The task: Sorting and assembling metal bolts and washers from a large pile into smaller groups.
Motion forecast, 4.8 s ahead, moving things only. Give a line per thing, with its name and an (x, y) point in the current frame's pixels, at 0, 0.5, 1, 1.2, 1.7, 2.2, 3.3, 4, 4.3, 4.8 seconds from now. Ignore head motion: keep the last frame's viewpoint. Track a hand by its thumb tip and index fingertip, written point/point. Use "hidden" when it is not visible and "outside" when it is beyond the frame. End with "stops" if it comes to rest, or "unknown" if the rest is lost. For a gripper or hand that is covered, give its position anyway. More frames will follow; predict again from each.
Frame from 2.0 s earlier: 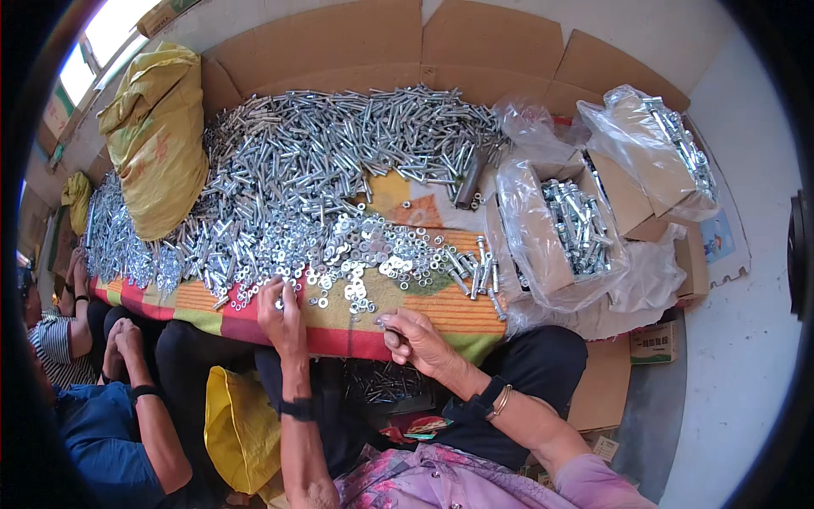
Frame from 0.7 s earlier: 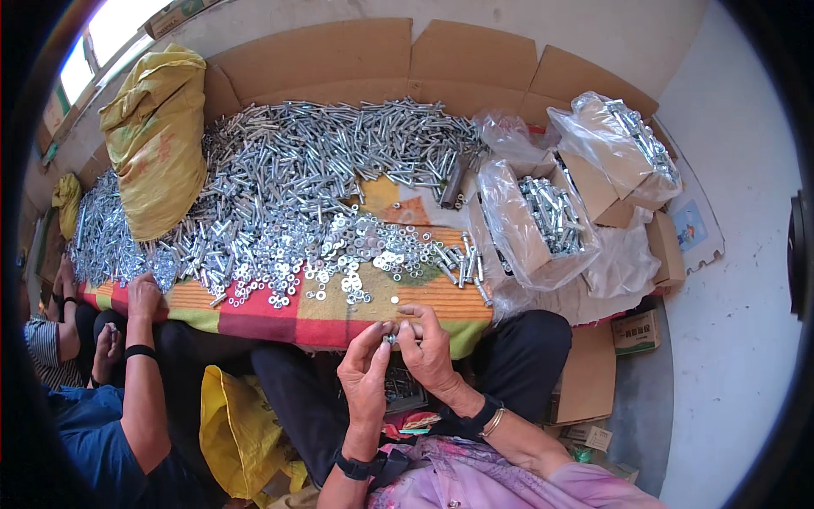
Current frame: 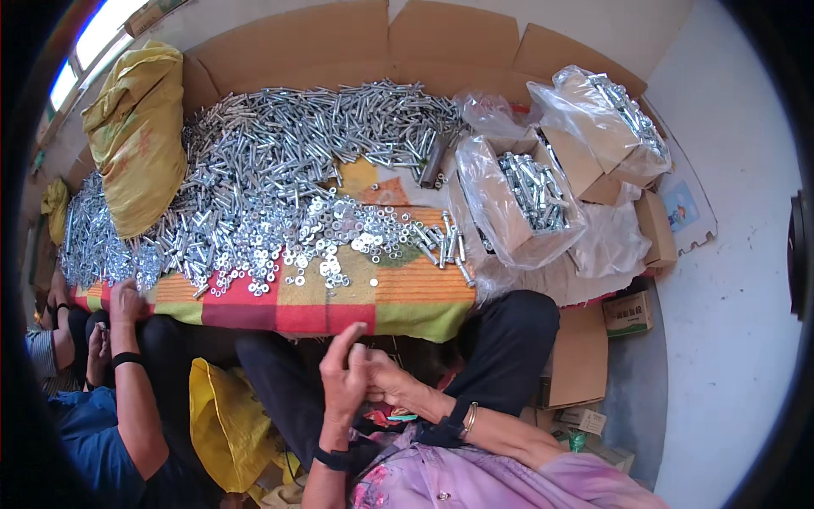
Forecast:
steel sleeve bolt with nut: (384, 343) (391, 362) hidden hidden hidden hidden hidden hidden hidden hidden
bunch of steel bolts: hidden hidden hidden hidden hidden (367, 258) (416, 241) (394, 273) (393, 276) (392, 280)
left hand: (363, 350)/(359, 326) (331, 348)/(337, 336) (320, 308)/(309, 290) (323, 311)/(312, 291) (323, 312)/(311, 293) (318, 309)/(306, 290) (347, 282)/(343, 263) (277, 283)/(275, 275) (231, 261)/(225, 253) (219, 247)/(212, 247)
right hand: (354, 353)/(351, 359) (385, 345)/(377, 340) (341, 199)/(346, 193) (327, 200)/(337, 189) (347, 201)/(356, 193) (361, 262)/(357, 261) (407, 241)/(379, 239) (380, 274)/(369, 283) (380, 274)/(370, 273) (380, 276)/(374, 278)

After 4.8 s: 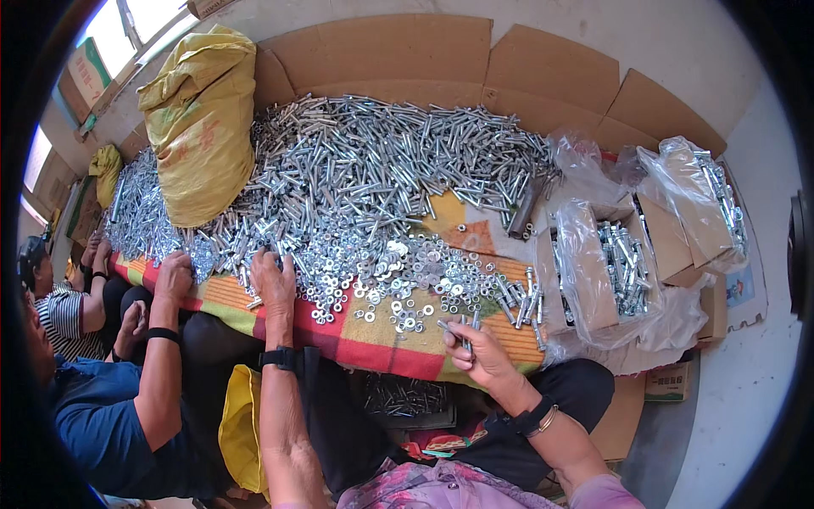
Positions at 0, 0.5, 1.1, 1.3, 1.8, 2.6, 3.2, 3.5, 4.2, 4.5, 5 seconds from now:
bunch of steel bolts: (466, 331) (449, 344) (469, 340) (474, 338) (482, 333) (458, 338) (465, 334) (481, 330) (484, 335) (472, 335) (459, 340)
metal bolt sleeve: hidden (370, 313) (454, 337) (461, 328) hidden hidden hidden hidden hidden hidden hidden
left hand: (283, 257)/(275, 255) (363, 319)/(371, 315) (427, 338)/(428, 333) (414, 315)/(411, 308) (428, 314)/(423, 309) (427, 343)/(426, 342) (438, 347)/(437, 336) (415, 332)/(416, 320) (440, 312)/(437, 305) (435, 329)/(435, 324) (431, 350)/(433, 343)
right hand: (454, 325)/(447, 325) (434, 343)/(427, 344) (462, 329)/(452, 336) (470, 324)/(459, 329) (481, 315)/(470, 320) (438, 335)/(435, 339) (450, 331)/(452, 346) (471, 323)/(463, 332) (482, 316)/(474, 322) (463, 325)/(459, 331) (440, 338)/(441, 348)

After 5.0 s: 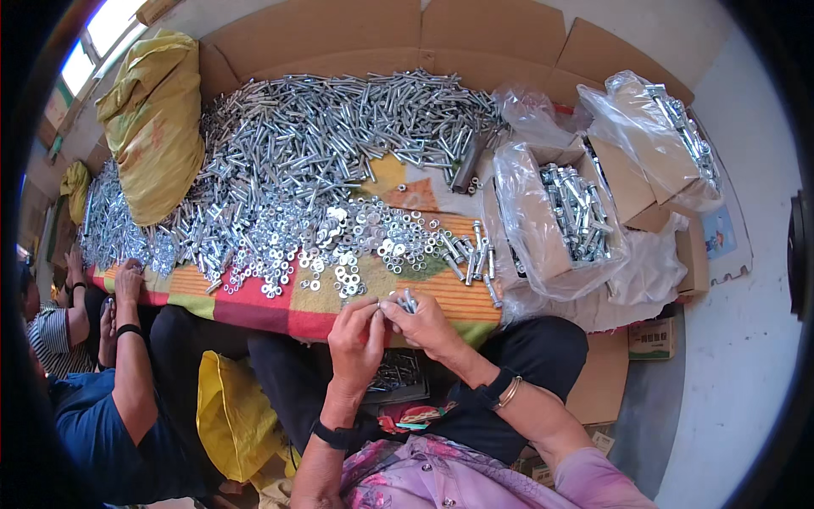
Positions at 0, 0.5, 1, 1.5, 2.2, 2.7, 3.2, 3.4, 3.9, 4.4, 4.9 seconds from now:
bunch of steel bolts: (406, 303) (403, 302) (409, 303) (400, 310) (425, 313) (432, 316) (427, 324) (437, 322) (434, 324) (435, 327) (423, 332)
left hand: (376, 315)/(376, 307) (374, 319)/(372, 312) (288, 288)/(283, 279) (350, 306)/(351, 299) (391, 314)/(394, 303) (392, 317)/(394, 305) (401, 322)/(402, 311) (398, 327)/(398, 316) (390, 333)/(395, 326) (402, 341)/(402, 328) (396, 353)/(399, 335)
right hand: (385, 302)/(388, 313) (385, 302)/(388, 313) (392, 299)/(386, 303) (383, 308)/(383, 313) (403, 299)/(400, 298) (411, 304)/(407, 302) (413, 312)/(406, 318) (422, 308)/(418, 309) (412, 315)/(408, 313) (413, 320)/(408, 317) (404, 330)/(400, 335)

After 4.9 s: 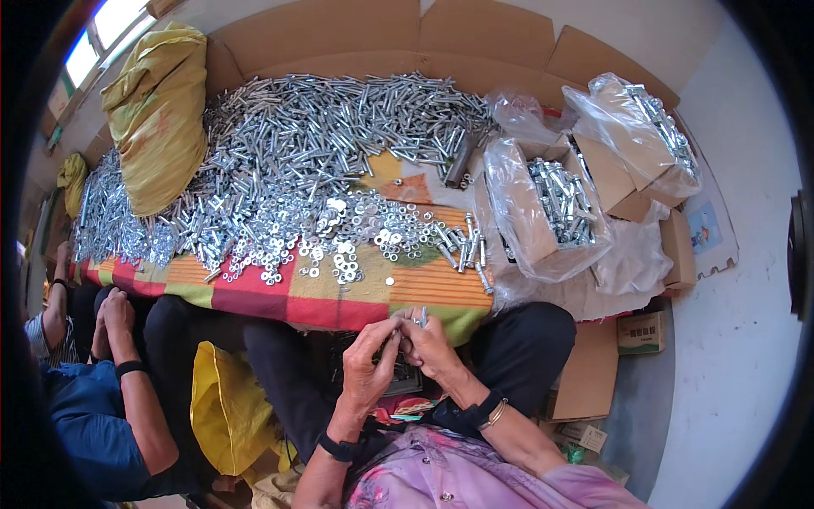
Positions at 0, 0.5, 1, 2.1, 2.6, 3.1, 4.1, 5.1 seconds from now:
bunch of steel bolts: (418, 319) (381, 351) (404, 352) (392, 287) (390, 291) (402, 283) (401, 291) (426, 273)
metal bolt sleeve: hidden hidden hidden (279, 274) (343, 285) (349, 299) hidden hidden
left hand: (393, 337)/(396, 319) (367, 351)/(365, 326) (338, 351)/(346, 336) (267, 272)/(268, 261) (341, 293)/(342, 280) (346, 303)/(346, 291) (343, 280)/(341, 277) (389, 264)/(389, 256)
right hand: (400, 317)/(396, 322) (366, 349)/(365, 358) (380, 348)/(371, 349) (376, 291)/(365, 293) (372, 296)/(366, 295) (383, 285)/(387, 296) (389, 280)/(389, 291) (422, 262)/(418, 271)

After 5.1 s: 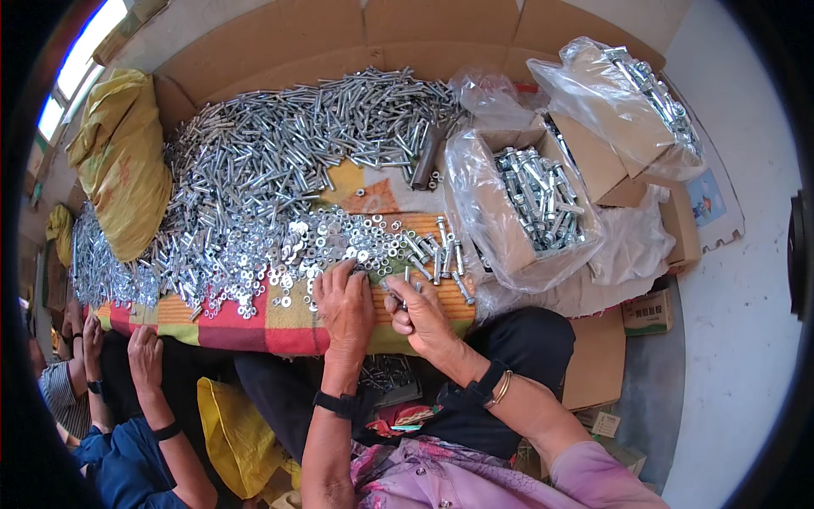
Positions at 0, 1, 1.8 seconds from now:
bunch of steel bolts: (401, 289) (373, 313) (380, 316)
left hand: (363, 282)/(362, 273) (264, 280)/(258, 275) (359, 319)/(357, 308)
right hand: (394, 279)/(393, 287) (362, 308)/(360, 317) (370, 305)/(373, 318)

